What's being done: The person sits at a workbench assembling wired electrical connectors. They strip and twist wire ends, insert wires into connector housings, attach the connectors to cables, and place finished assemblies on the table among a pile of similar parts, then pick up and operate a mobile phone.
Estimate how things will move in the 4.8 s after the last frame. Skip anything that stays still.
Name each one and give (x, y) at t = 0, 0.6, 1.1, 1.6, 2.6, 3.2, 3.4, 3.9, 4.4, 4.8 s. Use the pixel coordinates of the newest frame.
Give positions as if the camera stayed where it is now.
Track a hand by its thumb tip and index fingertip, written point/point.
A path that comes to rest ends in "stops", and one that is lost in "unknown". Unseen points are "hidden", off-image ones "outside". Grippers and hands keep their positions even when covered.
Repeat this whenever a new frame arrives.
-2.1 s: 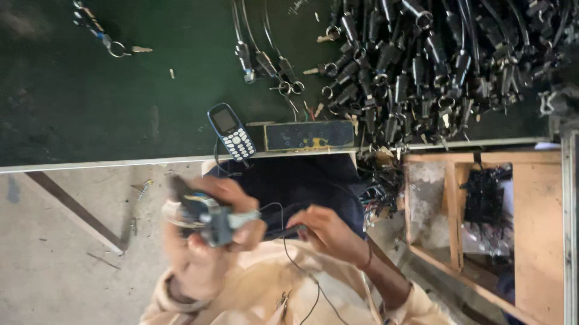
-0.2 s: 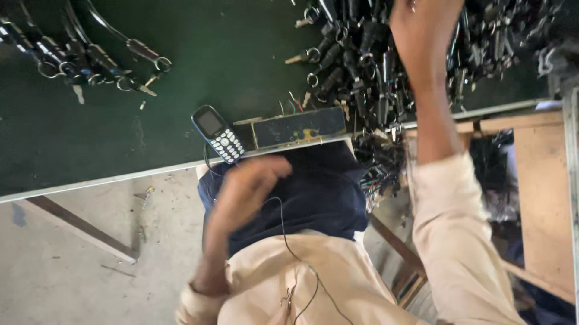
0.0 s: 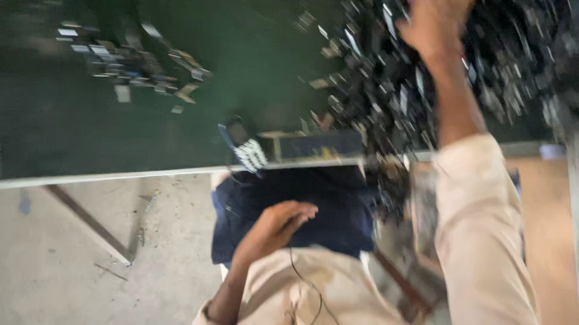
black ignition switch with cable and colored wires: hidden (470, 72) (326, 211) (340, 208) (352, 185) (351, 171) (357, 173) (349, 178) (354, 200) (355, 209)
left hand: (307, 219)/(316, 210) (307, 207)/(315, 198) (319, 124)/(337, 120) (341, 181)/(341, 170) (344, 185)/(344, 175) (346, 160)/(345, 157) (350, 161)/(350, 157) (337, 163)/(339, 165) (350, 181)/(349, 182) (338, 177)/(339, 177)
right hand: (401, 19)/(414, 10) (477, 52)/(469, 60) (319, 222)/(320, 212) (361, 173)/(357, 164) (356, 158)/(350, 151) (355, 146)/(351, 145) (360, 146)/(358, 149) (358, 161)/(351, 153) (359, 176)/(357, 176) (381, 188)/(363, 172)

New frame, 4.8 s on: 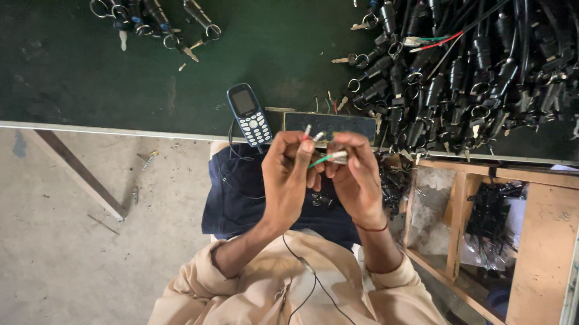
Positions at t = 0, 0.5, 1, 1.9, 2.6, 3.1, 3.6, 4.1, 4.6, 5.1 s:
black ignition switch with cable and colored wires: (321, 185) (326, 195) (327, 200) (332, 205) (330, 200) (333, 204) stops
left hand: (307, 143)/(310, 145) (332, 169)/(331, 165) (318, 164)/(315, 160) (334, 197)/(336, 187) (329, 182)/(326, 179) (336, 181)/(332, 180) (333, 180)/(328, 178) (334, 180)/(329, 179) (327, 181)/(324, 183) (328, 181)/(325, 183)
right hand: (356, 163)/(339, 140) (346, 164)/(347, 163) (360, 173)/(357, 157) (369, 180)/(360, 176) (349, 177)/(339, 180) (350, 182)/(341, 179) (346, 175)/(342, 187) (348, 178)/(343, 189) (337, 178)/(333, 180) (339, 177)/(335, 178)

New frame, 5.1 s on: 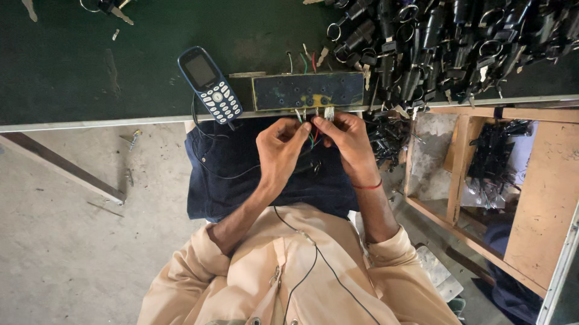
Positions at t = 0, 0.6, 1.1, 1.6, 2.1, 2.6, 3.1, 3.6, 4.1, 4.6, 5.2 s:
black ignition switch with cable and colored wires: (314, 156) (313, 156) (312, 156) (312, 157) (293, 156) (321, 176) (330, 176) (329, 184) (318, 194) (313, 205) (323, 210)
keys on a ring: hidden hidden hidden hidden hidden hidden (350, 171) (369, 172) (371, 172) (329, 187) (341, 198)
left hand: (307, 126)/(305, 130) (300, 126)/(300, 129) (300, 124)/(300, 128) (296, 118)/(297, 126) (290, 123)/(291, 132) (336, 204)/(348, 165) (338, 193)/(330, 170) (337, 198)/(324, 185) (327, 208)/(323, 182) (321, 215)/(317, 188) (327, 224)/(324, 202)
right hand: (320, 120)/(316, 122) (318, 120)/(315, 120) (319, 118)/(316, 120) (325, 116)/(320, 120) (303, 188)/(295, 165) (335, 186)/(336, 176) (353, 173)/(350, 165) (396, 182)/(378, 166) (380, 191)/(397, 145) (333, 202)/(332, 169) (342, 207)/(351, 203)

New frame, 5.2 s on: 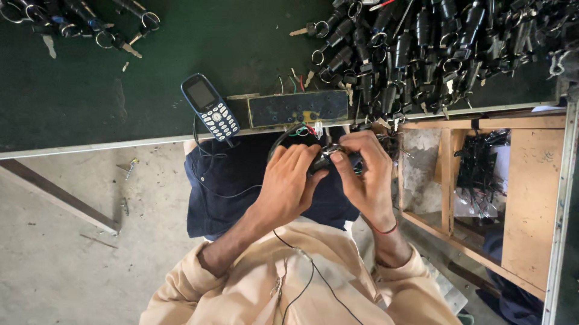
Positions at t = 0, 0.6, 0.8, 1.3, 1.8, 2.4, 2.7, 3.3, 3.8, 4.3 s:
black ignition switch with cable and colored wires: (318, 161) (357, 278) (250, 108) (118, 19) stops
keys on a ring: (335, 151) (385, 290) (278, 134) (145, 17) stops
left hand: (323, 176)/(319, 150) (335, 292)/(353, 262) (248, 129)/(261, 107) (110, 100)/(121, 81) (192, 181)/(170, 171) (248, 141)/(198, 100) (244, 141)/(197, 103) (240, 132)/(187, 93) (238, 130)/(185, 92) (229, 132)/(178, 96)
right hand: (336, 155)/(344, 151) (476, 146)/(461, 155) (459, 146)/(444, 153) (463, 126)/(448, 131) (307, 178)/(304, 163) (312, 156)/(305, 144) (288, 117)/(286, 112) (230, 99)/(233, 83) (228, 94)/(226, 87) (228, 93)/(227, 87)

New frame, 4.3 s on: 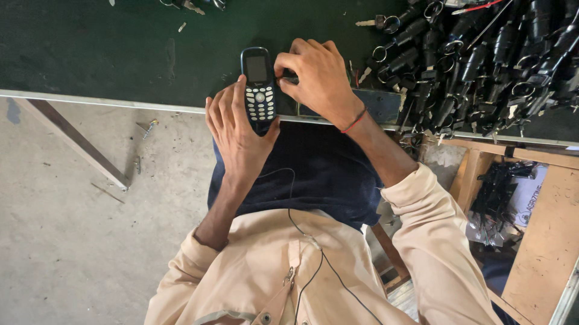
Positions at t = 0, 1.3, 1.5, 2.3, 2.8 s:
blue keypad mobile phone: (259, 87) (258, 85) (258, 85) (261, 83) (255, 68)
left hand: (275, 120)/(240, 78) (279, 127)/(232, 86) (277, 130)/(240, 92) (272, 119)/(239, 82) (268, 106)/(230, 64)
right hand: (283, 82)/(284, 76) (304, 65)/(308, 50) (358, 71)/(361, 59) (281, 79)/(283, 71) (275, 63)/(280, 56)

